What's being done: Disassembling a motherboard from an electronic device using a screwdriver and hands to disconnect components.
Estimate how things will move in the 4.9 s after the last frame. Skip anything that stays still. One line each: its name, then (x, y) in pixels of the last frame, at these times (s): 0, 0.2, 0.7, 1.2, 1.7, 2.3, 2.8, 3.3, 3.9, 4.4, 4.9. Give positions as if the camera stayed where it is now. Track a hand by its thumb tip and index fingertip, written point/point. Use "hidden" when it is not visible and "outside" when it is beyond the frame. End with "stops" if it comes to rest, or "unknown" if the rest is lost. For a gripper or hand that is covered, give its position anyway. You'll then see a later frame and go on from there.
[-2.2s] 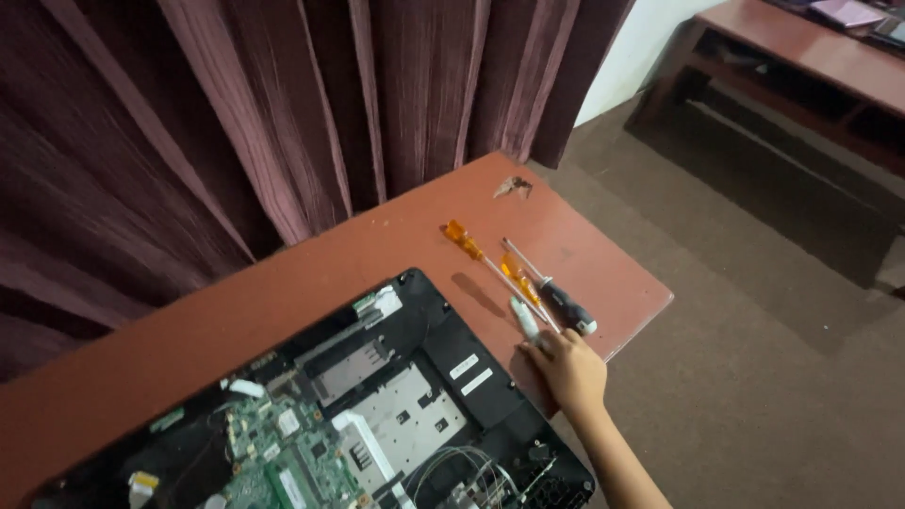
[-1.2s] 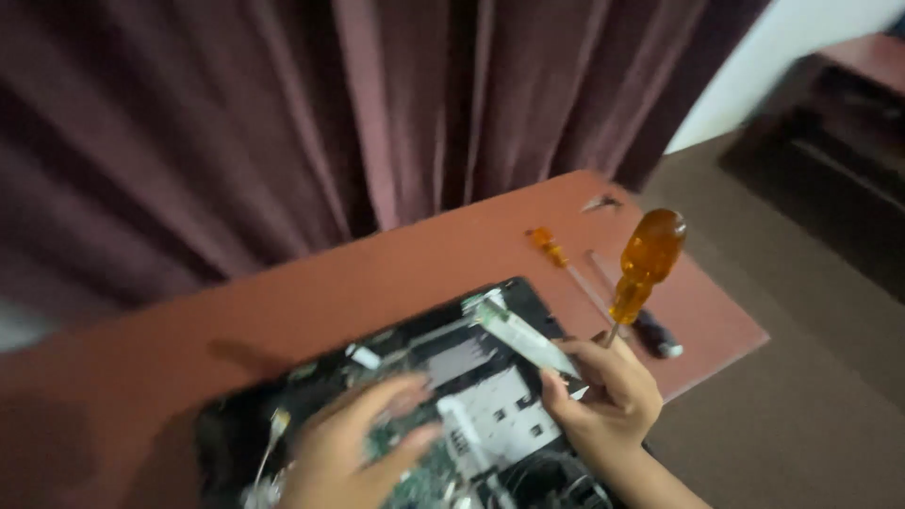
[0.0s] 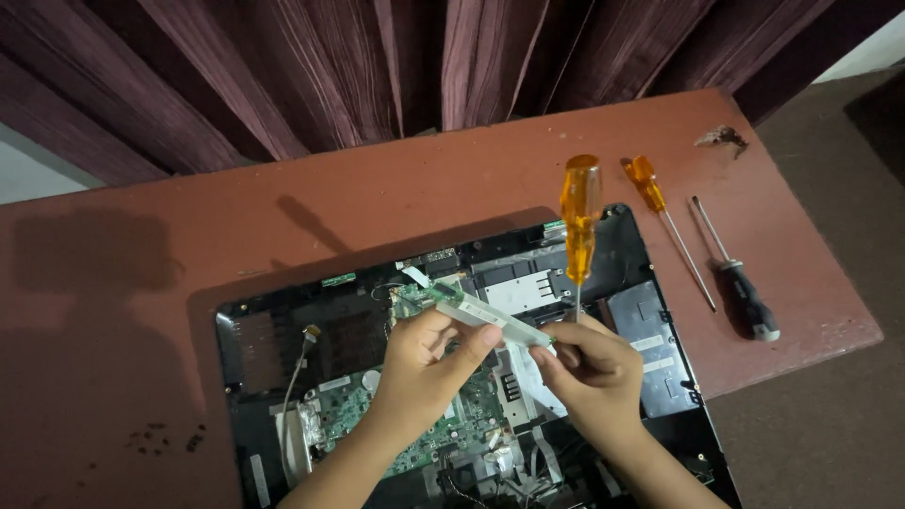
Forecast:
large orange-handled screwdriver: (578, 262) (575, 264) (503, 288) (530, 268) (535, 261) (345, 303) outside outside outside (589, 507) outside
narrow green circuit board in white sleeve: (492, 317) (491, 322) (475, 313) (489, 324) (505, 317) outside outside outside outside outside outside
tiny dark screw: hidden hidden hidden hidden hidden hidden hidden hidden outside outside (546, 504)
left hand: (492, 341)/(495, 328) (491, 342)/(497, 330) (472, 335)/(479, 324) (494, 344)/(504, 352) (504, 341)/(508, 326) outside outside outside outside outside outside/(379, 481)
right hand: (533, 354)/(536, 340) (532, 358)/(535, 343) (529, 360)/(520, 323) (548, 340)/(539, 321) (550, 366)/(548, 317) (393, 360)/(378, 395) outside outside outside (492, 494)/(513, 489) outside

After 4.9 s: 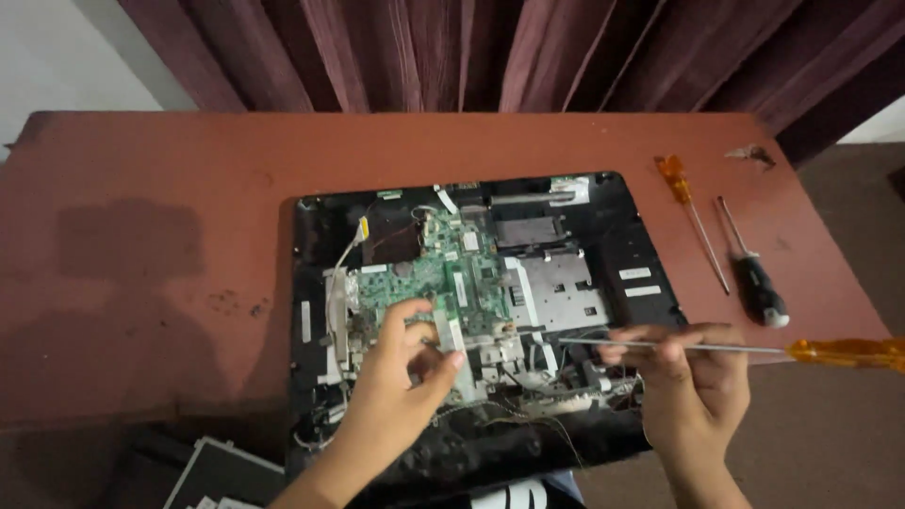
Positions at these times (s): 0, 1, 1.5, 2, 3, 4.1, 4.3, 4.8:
large orange-handled screwdriver: (803, 351) (789, 362) (782, 359) (768, 357) (765, 359) (764, 375) (774, 389) (758, 404)
narrow green circuit board in white sleeve: (452, 349) (435, 368) (453, 384) (463, 386) (476, 388) hidden hidden hidden
tiny dark screw: (560, 339) (569, 354) (571, 354) (561, 354) (557, 359) hidden hidden hidden
left hand: (455, 364)/(431, 305) (404, 381)/(405, 372) (429, 394)/(425, 381) (451, 403)/(441, 392) (427, 402)/(452, 380) (539, 396)/(539, 386) (519, 395)/(515, 386) (515, 409)/(507, 394)
right hand: (670, 352)/(680, 342) (672, 362)/(684, 355) (671, 361)/(683, 355) (661, 358)/(674, 351) (655, 359)/(666, 354) (654, 386)/(655, 384) (647, 389)/(652, 388) (629, 400)/(638, 398)

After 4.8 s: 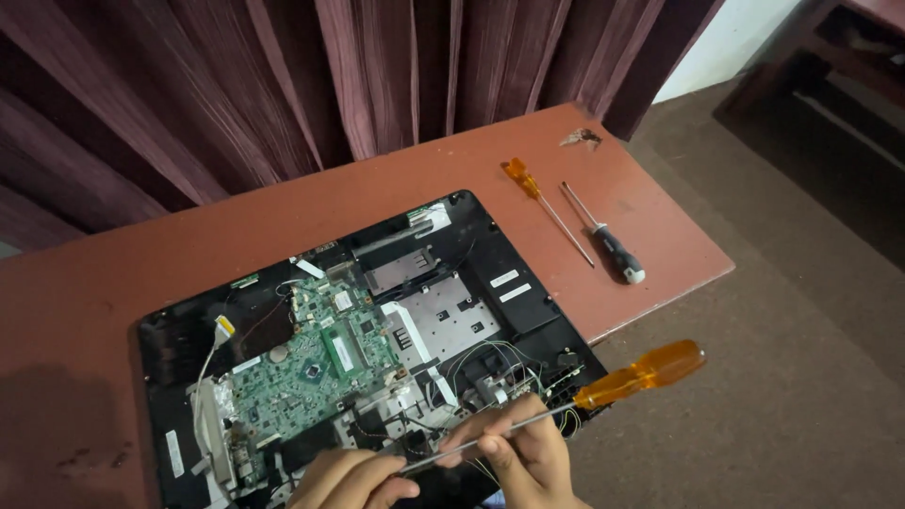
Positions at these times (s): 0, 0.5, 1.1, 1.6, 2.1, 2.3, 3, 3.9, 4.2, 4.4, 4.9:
large orange-handled screwdriver: (594, 396) (583, 383) (580, 388) (576, 389) (582, 397) (609, 364) (386, 359) (373, 420) (372, 425) (369, 431) (356, 460)
left hand: (412, 478)/(398, 466) (414, 490)/(395, 469) (384, 470)/(399, 449) (399, 486)/(386, 477) (377, 483)/(388, 463) (377, 494)/(329, 446) outside/(376, 483) outside/(365, 490) outside/(370, 494) outside/(374, 497) outside/(372, 504)
right hand: (490, 437)/(500, 430) (486, 432)/(496, 426) (480, 439)/(491, 433) (476, 439)/(488, 431) (481, 444)/(494, 436) (493, 418)/(503, 406) (336, 441)/(336, 434) (329, 480)/(319, 467) (329, 485)/(319, 471) (332, 486)/(319, 473) (314, 508)/(302, 503)

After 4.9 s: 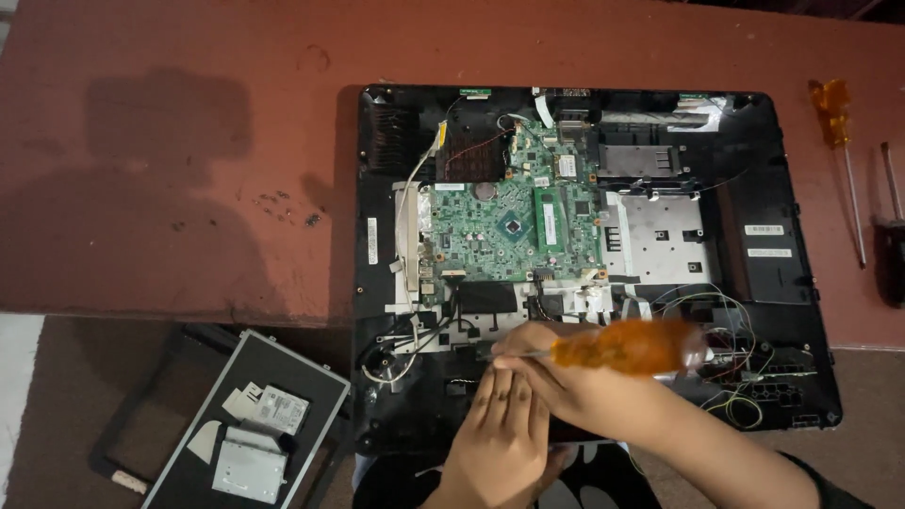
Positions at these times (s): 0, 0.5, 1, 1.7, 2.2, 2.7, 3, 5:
large orange-handled screwdriver: (580, 349) (537, 377) (526, 372) (533, 402) (531, 407) (550, 418) (538, 402) hidden
narrow green circuit board in white sleeve: (482, 351) hidden hidden hidden hidden (525, 350) (525, 350) hidden
left hand: (565, 439)/(536, 385) (480, 384)/(475, 355) (479, 375)/(496, 364) (495, 387)/(488, 367) (494, 390)/(490, 368) (489, 376)/(498, 371) (486, 378)/(499, 374) unknown
right hand: (516, 368)/(508, 358) (485, 374)/(514, 383) (530, 396)/(503, 364) (504, 403)/(516, 374) (509, 405)/(521, 384) (581, 491)/(558, 425) (555, 479)/(537, 444) (570, 397)/(561, 375)

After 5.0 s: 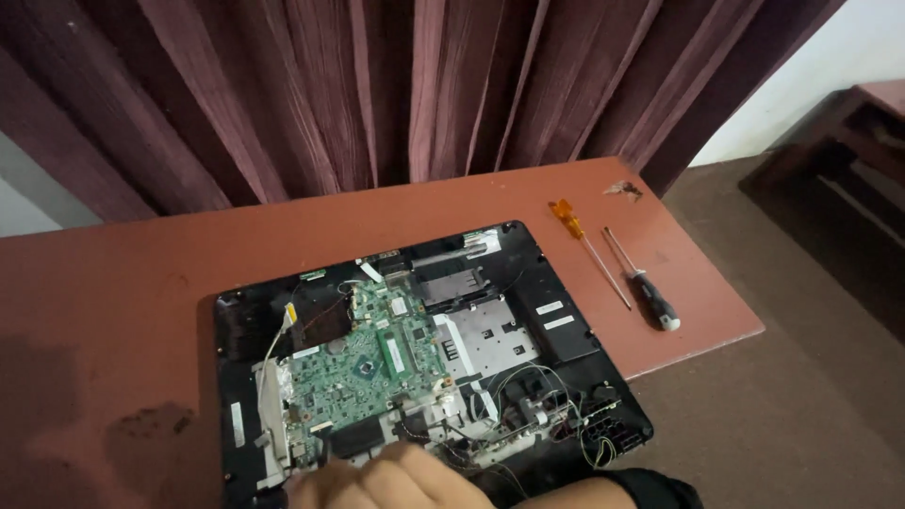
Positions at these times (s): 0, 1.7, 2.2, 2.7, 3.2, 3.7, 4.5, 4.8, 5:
large orange-handled screwdriver: hidden hidden hidden outside (283, 361) (134, 412) (111, 427) (188, 414) (299, 377)
tiny dark screw: hidden hidden hidden hidden hidden hidden outside outside (103, 485)

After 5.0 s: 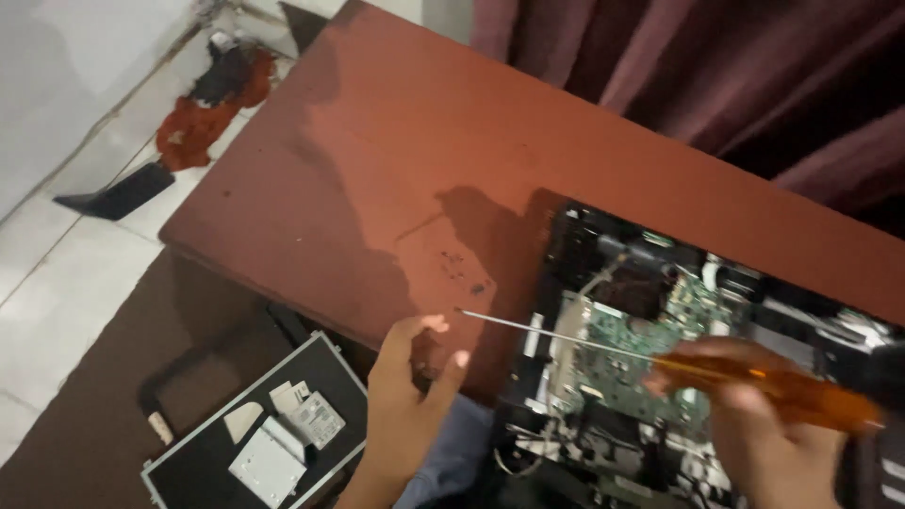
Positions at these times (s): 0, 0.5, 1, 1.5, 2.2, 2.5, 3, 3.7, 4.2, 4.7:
large orange-handled screwdriver: (676, 366) outside outside outside outside outside outside outside outside outside
narrow green circuit board in white sleeve: hidden hidden hidden hidden hidden (695, 501) (695, 501) outside stops
tiny dark screw: (458, 311) (683, 438) outside outside outside outside outside outside outside hidden
left hand: (459, 366)/(442, 325) outside/(768, 466) outside outside outside outside outside outside/(698, 500) outside outside
right hand: (731, 387)/(692, 354) outside outside outside outside outside outside outside outside outside

